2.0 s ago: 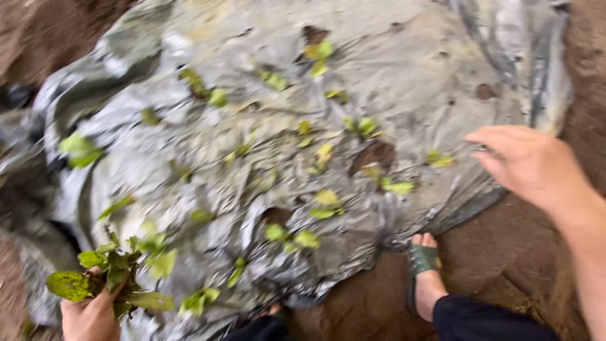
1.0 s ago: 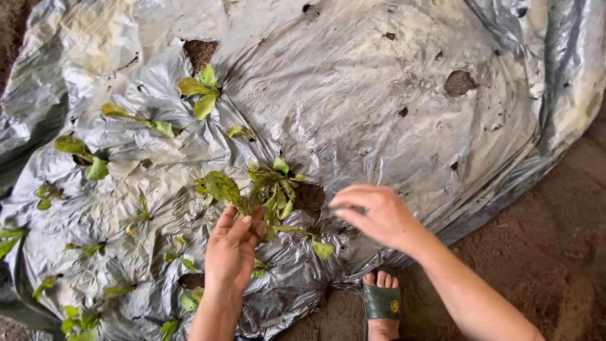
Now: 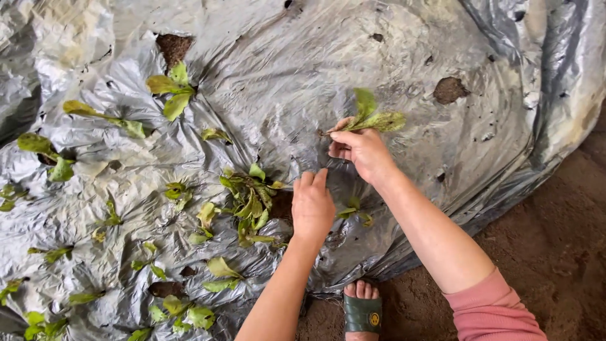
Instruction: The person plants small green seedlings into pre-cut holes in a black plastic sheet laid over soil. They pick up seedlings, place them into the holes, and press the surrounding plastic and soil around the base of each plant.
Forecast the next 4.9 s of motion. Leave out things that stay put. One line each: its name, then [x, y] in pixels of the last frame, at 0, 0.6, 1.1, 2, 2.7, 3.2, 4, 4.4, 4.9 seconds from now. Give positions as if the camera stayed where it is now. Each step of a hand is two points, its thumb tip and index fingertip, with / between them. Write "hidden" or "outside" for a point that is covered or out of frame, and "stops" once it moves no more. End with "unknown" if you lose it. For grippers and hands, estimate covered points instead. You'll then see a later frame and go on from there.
seedling with two speckled leaves: [367, 117] [356, 114] [334, 121] [360, 117] [334, 143] [320, 153] [321, 148] [318, 149] [318, 155]
left hand: [323, 192]/[323, 173] [323, 190]/[325, 164] [328, 174]/[323, 162] [323, 168]/[324, 161] [322, 209]/[322, 184] [324, 212]/[323, 185] [324, 214]/[324, 184] [247, 188]/[260, 182] [223, 186]/[225, 184]
right hand: [333, 137]/[337, 130] [322, 125]/[329, 117] [306, 131]/[314, 122] [326, 133]/[332, 127] [324, 159]/[324, 154] [325, 164]/[322, 157] [327, 154]/[324, 146] [324, 161]/[323, 151] [355, 153]/[356, 134]

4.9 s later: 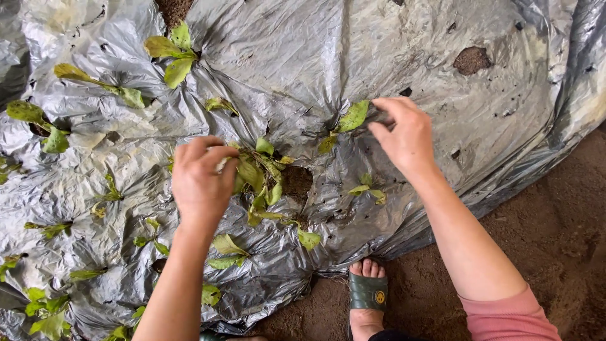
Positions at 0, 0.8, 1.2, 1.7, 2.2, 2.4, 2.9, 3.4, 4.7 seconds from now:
small three-leaf seedling: [241, 170] [335, 25] [310, 26] [309, 32] [323, 44] [320, 61] [297, 89] [290, 85] [297, 78]
left hand: [232, 159]/[234, 157] [240, 86]/[242, 66] [286, 116]/[299, 87] [298, 108]/[304, 91] [294, 110]/[305, 90] [293, 119]/[303, 86] [298, 128]/[304, 100] [299, 132]/[303, 97] [227, 175]/[222, 167]
right hand: [370, 127]/[372, 106] [309, 35]/[313, 40] [299, 28]/[289, 34] [296, 36]/[288, 37] [309, 54]/[312, 50] [316, 70]/[318, 62] [313, 79]/[307, 83] [307, 63]/[308, 65] [262, 187]/[259, 184]

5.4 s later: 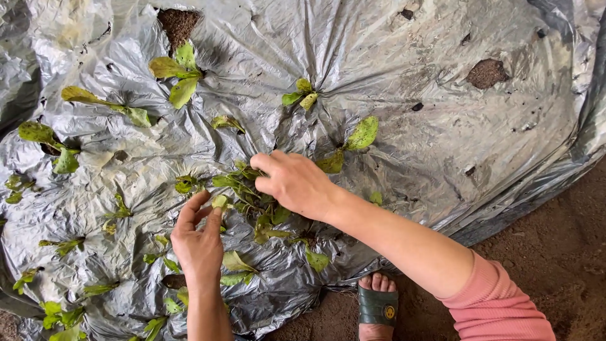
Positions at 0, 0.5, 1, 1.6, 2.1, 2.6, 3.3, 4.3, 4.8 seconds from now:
dark curled-leaf seedling: [246, 172] [245, 172] [248, 156] [293, 31] outside outside outside [241, 20] [254, 7]
left hand: [219, 209]/[204, 193] [211, 206]/[205, 191] [246, 203]/[241, 180] [257, 134]/[249, 110] [250, 67]/[250, 29] [255, 64]/[255, 34] [242, 65]/[250, 32] [251, 111]/[239, 75] [228, 234]/[227, 227]
right hand: [267, 178]/[274, 188] [278, 184]/[278, 187] [251, 169]/[255, 167] [270, 71]/[275, 67] outside outside [245, 11]/[262, 12] [263, 27]/[259, 18] [313, 100]/[311, 71]

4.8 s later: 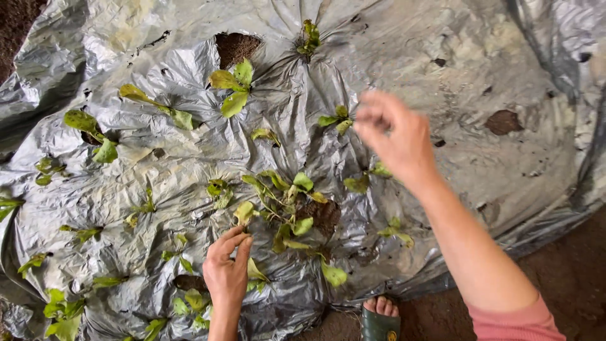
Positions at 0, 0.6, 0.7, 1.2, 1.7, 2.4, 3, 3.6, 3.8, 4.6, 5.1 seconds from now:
pale yellow-green seedling: hidden [299, 222] [299, 225] [317, 221] [548, 201] [506, 177] [534, 176] [546, 186] [537, 222] [479, 212] [483, 210]
left hand: [250, 240]/[249, 233] [297, 217]/[288, 209] [301, 220]/[291, 214] [293, 254]/[289, 245] [436, 270]/[447, 253] [442, 240]/[449, 212] [461, 231]/[471, 210] [455, 225]/[462, 209] [449, 239]/[461, 220] [428, 288]/[442, 258] [415, 302]/[420, 287]
right hand: [357, 125]/[360, 101] [341, 271]/[336, 260] [336, 273]/[331, 263] [331, 293]/[317, 276] [525, 193]/[515, 193] [498, 173]/[490, 177] [527, 174]/[520, 178] [522, 182]/[524, 178] [507, 215]/[518, 212] [467, 204]/[474, 203] [471, 203]/[477, 199]

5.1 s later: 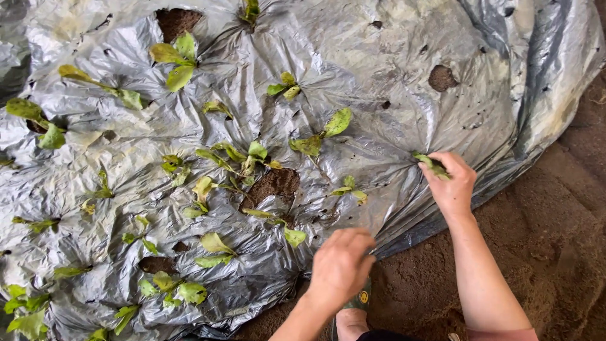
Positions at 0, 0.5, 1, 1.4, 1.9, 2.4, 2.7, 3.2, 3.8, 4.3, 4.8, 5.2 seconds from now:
slender light green seedling: hidden hidden [215, 157] [276, 151] [413, 152] [400, 87] [390, 93] [393, 93] [391, 92] [388, 99] [397, 93] [397, 93]
left hand: [371, 255]/[374, 241] [258, 215]/[256, 206] [238, 175]/[239, 171] [254, 184]/[255, 176] [352, 206]/[346, 183] [345, 232]/[344, 215] [346, 235]/[347, 218] [285, 235]/[284, 218] [253, 229]/[249, 212] [230, 227]/[225, 213] [229, 198]/[226, 189] [220, 194]/[218, 187]
right hand: [421, 161]/[426, 157] [422, 160]/[426, 158] [415, 173]/[431, 143] [341, 214]/[333, 205] [386, 168]/[384, 174] [403, 100]/[403, 103] [394, 106]/[392, 106] [390, 102]/[392, 101] [391, 107]/[399, 102] [385, 108]/[390, 104] [402, 112]/[414, 85] [325, 178]/[319, 172]

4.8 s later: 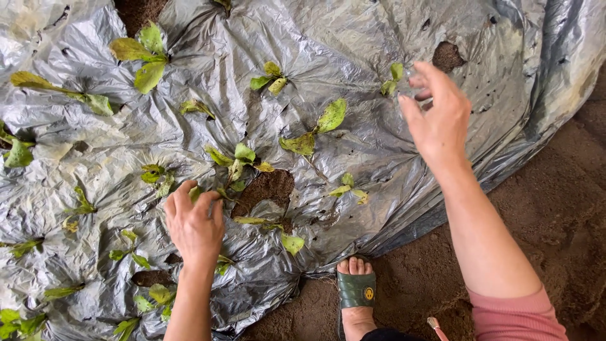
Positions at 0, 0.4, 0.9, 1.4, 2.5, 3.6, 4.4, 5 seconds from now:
small thin-stemmed seedling: hidden [219, 192] [247, 195] [287, 181] outside outside [338, 20] [356, 25]
left hand: [218, 201]/[213, 192] [208, 198]/[205, 191] [235, 194]/[235, 196] [281, 183]/[278, 171] [319, 68]/[333, 34] [330, 113]/[335, 85] [250, 198]/[240, 179] [227, 200]/[221, 190]
right hand: [400, 99]/[412, 67] [317, 178]/[311, 172] [282, 196]/[277, 192] [305, 194]/[305, 196] outside [356, 13]/[356, 19] [355, 28]/[349, 25] [347, 32]/[351, 25]

